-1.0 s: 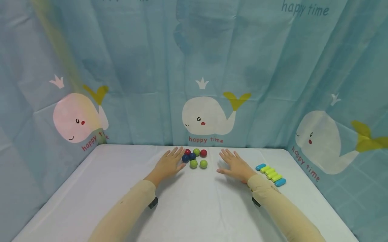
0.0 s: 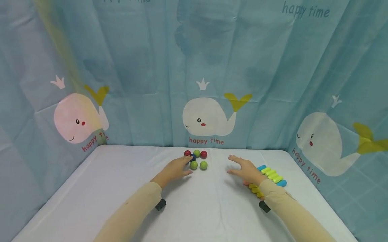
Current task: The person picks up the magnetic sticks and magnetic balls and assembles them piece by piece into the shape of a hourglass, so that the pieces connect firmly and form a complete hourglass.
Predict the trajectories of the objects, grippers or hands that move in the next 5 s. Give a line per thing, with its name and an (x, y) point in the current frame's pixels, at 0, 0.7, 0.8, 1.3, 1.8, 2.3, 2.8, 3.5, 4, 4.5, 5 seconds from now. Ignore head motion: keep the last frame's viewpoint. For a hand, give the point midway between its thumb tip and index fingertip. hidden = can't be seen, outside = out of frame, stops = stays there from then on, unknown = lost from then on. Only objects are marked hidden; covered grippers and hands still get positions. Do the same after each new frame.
green magnetic ball: (193, 165) (193, 165) (193, 165) (195, 165) (195, 165) (194, 168) (188, 173) (182, 178) (182, 179) (182, 179) (185, 179)
pink curved magnetic stick: (250, 175) (250, 175) (250, 175) (250, 175) (248, 176) (246, 176) (244, 175) (223, 175) (208, 180) (200, 182) (198, 182)
left hand: (188, 166) (191, 164) (191, 164) (191, 165) (191, 165) (190, 169) (183, 173) (177, 177) (177, 178) stops
right hand: (225, 165) (244, 165) (246, 167) (251, 169) (248, 171) (246, 172) (241, 170) (221, 169) (209, 176) (202, 180) (200, 180)

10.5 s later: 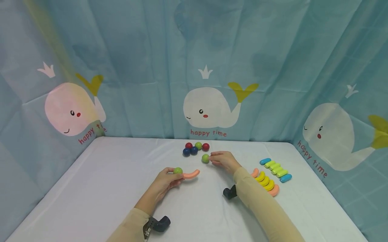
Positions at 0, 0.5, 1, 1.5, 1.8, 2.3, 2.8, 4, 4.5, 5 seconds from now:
green magnetic ball: (206, 159) (205, 158) (204, 159) (205, 170) (203, 173) (202, 172) (202, 174) (197, 177) stops
right hand: (206, 157) (203, 158) (201, 159) (202, 170) (200, 174) (200, 173) (199, 174) (193, 177) (197, 175) (234, 162)

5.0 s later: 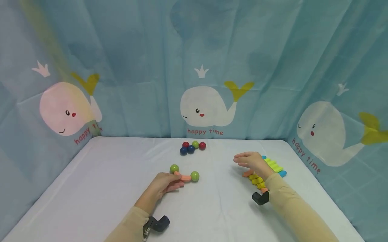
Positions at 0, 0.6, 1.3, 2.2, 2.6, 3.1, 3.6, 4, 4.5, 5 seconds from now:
pink curved magnetic stick: (248, 173) (248, 173) (249, 172) (245, 171) (239, 165) (221, 168) (212, 174) (208, 175) (207, 176) (205, 177)

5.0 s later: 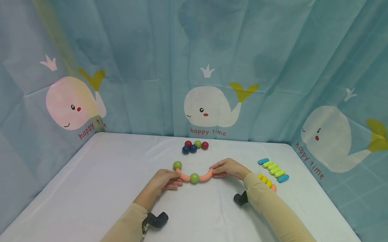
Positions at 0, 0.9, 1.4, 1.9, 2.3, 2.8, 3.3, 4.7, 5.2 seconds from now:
pink curved magnetic stick: (183, 176) (175, 171) stops
green magnetic ball: (194, 178) (184, 177) stops
pink curved magnetic stick: (207, 177) (196, 180) stops
red magnetic ball: (205, 145) (205, 145) (205, 145) (205, 145) (205, 145) (205, 145) (205, 146) (205, 148) (206, 160)
left hand: (175, 177) (168, 171) (171, 174) stops
right hand: (208, 172) (200, 177) (199, 178) (197, 180) (201, 168) (208, 148) (205, 145) (201, 148) (202, 160)

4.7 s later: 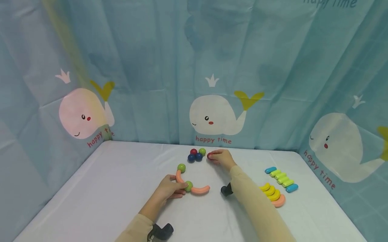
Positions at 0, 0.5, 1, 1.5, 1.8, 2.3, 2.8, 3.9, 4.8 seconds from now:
red magnetic ball: (210, 157) (212, 169) (214, 179) (214, 183) stops
right hand: (207, 156) (208, 169) (209, 178) (209, 183) (207, 185) (209, 184) (230, 179) (260, 179) (258, 185)

